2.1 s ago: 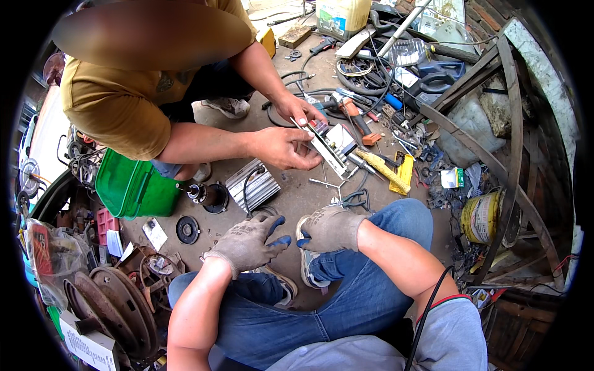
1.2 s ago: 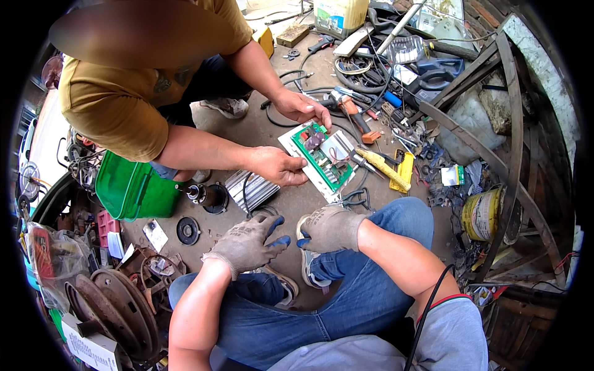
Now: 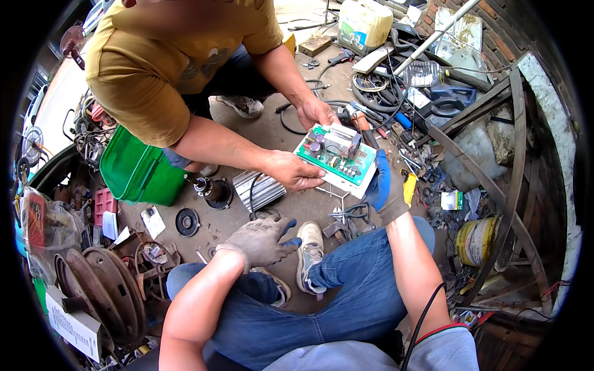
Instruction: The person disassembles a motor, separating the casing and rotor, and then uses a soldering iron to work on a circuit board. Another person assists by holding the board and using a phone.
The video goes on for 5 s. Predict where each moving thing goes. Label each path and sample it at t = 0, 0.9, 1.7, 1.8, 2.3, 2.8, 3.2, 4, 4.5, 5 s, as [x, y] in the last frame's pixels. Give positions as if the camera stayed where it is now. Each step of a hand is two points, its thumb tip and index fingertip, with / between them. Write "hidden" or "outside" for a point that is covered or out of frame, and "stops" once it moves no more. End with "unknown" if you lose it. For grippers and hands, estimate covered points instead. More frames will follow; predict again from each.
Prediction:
green circuit board on white control panel: [336, 156] [353, 212] [335, 205] [335, 205] [335, 203] [332, 202] [333, 205] [318, 232] [306, 204] [305, 205]
left hand: [295, 245]/[287, 222] [293, 236]/[297, 216] [284, 220]/[299, 218] [284, 220]/[298, 218] [289, 213]/[300, 215] [286, 214]/[297, 206] [289, 226]/[298, 221] [292, 245]/[300, 235] [279, 223]/[288, 214] [277, 228]/[284, 219]
right hand: [377, 151]/[363, 149] [422, 176]/[400, 174] [396, 162]/[377, 167] [395, 162]/[377, 168] [387, 165]/[377, 162] [387, 174]/[381, 163] [386, 169]/[377, 166] [370, 149]/[351, 155] [346, 189]/[336, 182] [347, 190]/[338, 180]

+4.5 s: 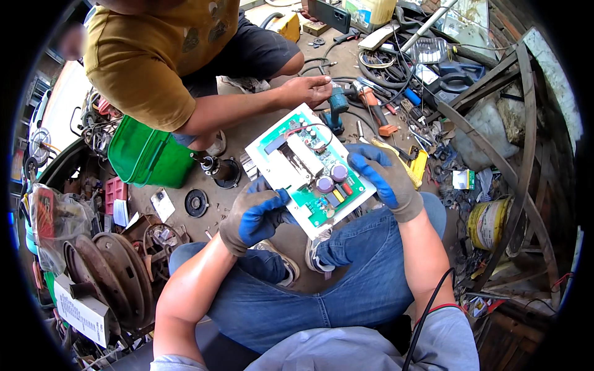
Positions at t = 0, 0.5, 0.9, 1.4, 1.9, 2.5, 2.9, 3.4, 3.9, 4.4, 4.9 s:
green circuit board on white control panel: [310, 171] [310, 173] [311, 178] [313, 185] [313, 186] [312, 190] [313, 191] [316, 181] [314, 183] [313, 178] [313, 176]
left hand: [282, 192]/[292, 183] [282, 199]/[289, 190] [281, 217]/[292, 196] [283, 225]/[294, 215] [289, 228]/[299, 209] [299, 236]/[306, 214] [288, 238]/[301, 212] [278, 201]/[298, 191] [288, 201]/[301, 190] [291, 215]/[297, 190] [297, 221]/[307, 199]
right hand: [352, 157]/[342, 151] [353, 158]/[344, 149] [355, 160]/[344, 154] [354, 163]/[344, 158] [355, 163]/[345, 159] [354, 156]/[341, 157] [354, 161]/[341, 161] [354, 167]/[335, 157] [353, 175]/[336, 160] [356, 174]/[341, 161] [357, 167]/[344, 155]

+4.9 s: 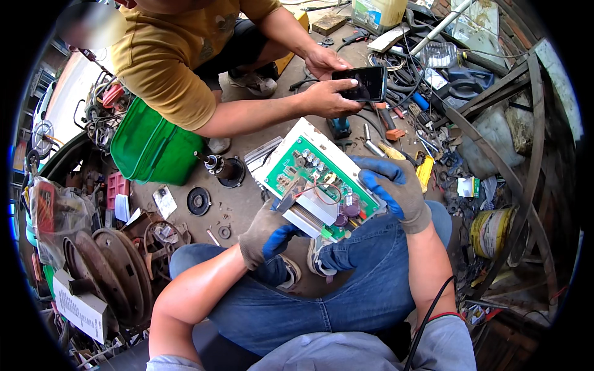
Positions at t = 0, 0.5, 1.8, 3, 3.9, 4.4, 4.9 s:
green circuit board on white control panel: [321, 182] [323, 182] [461, 173] [139, 217] [139, 189] [145, 178] [143, 176]
orange air blow gun with hose: hidden hidden [215, 301] hidden [245, 225] [275, 184] [199, 138]
left hand: [303, 226]/[314, 204] [314, 228]/[311, 198] [414, 141]/[408, 127] [130, 236]/[129, 229] [114, 216]/[123, 197] [123, 203]/[132, 186] [124, 201]/[133, 183]
right hand: [367, 174]/[354, 162] [368, 172]/[359, 160] [402, 145]/[399, 139] [244, 308]/[237, 310] [246, 243]/[244, 239] [292, 207]/[284, 201] [251, 164]/[247, 153]

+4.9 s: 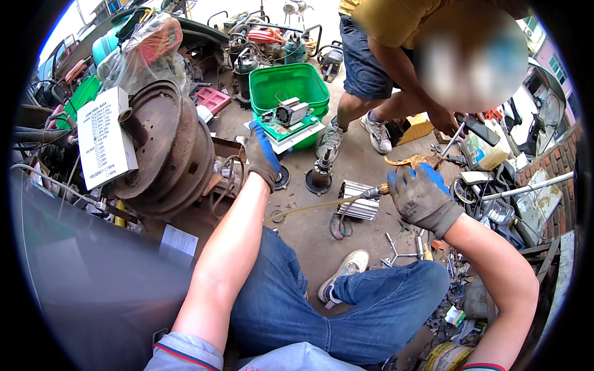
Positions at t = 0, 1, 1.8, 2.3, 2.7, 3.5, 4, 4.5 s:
green circuit board on white control panel: [287, 123] [333, 130] [341, 144] [336, 143] [343, 150] [335, 143] stops
orange air blow gun with hose: [420, 162] [476, 120] [381, 193] [385, 192] [387, 183] [398, 182] [403, 185] [405, 187]
left hand: [252, 121]/[271, 118] [305, 120]/[318, 122] [325, 128]/[334, 135] [318, 128]/[328, 135] [330, 145]/[333, 146] [325, 128]/[327, 139] [313, 124]/[323, 127] [308, 126]/[322, 130]
right hand: [400, 194]/[401, 186] [459, 144]/[484, 131] [370, 212]/[376, 212] [373, 215]/[377, 222] [369, 204]/[375, 206] [380, 204]/[384, 208] [386, 202]/[389, 202] [386, 210]/[388, 209]

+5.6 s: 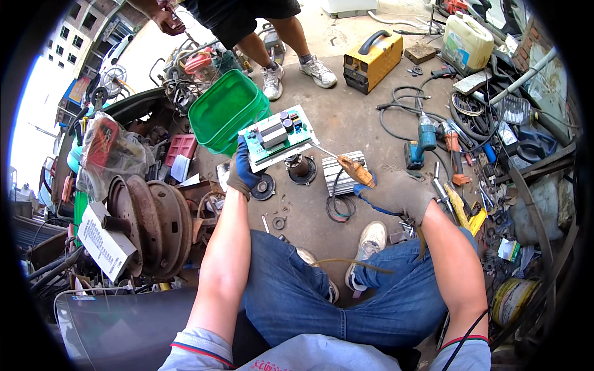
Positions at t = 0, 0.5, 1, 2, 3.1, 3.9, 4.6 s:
green circuit board on white control panel: [278, 137] [279, 142] [291, 141] [309, 147] [261, 147] [272, 157] [274, 160]
orange air blow gun with hose: [355, 171] [357, 170] [313, 190] [366, 137] [334, 190] [335, 182] [340, 176]
left hand: [239, 136]/[257, 129] [242, 137]/[259, 131] [253, 134]/[270, 130] [253, 128]/[302, 122] [236, 134]/[264, 130] [249, 139]/[276, 139] [256, 140]/[281, 144]
right hand: [361, 190]/[372, 177] [365, 194]/[375, 187] [325, 213]/[335, 203] [340, 157]/[339, 149] [334, 215]/[362, 206] [346, 206]/[365, 194] [356, 197]/[371, 189]

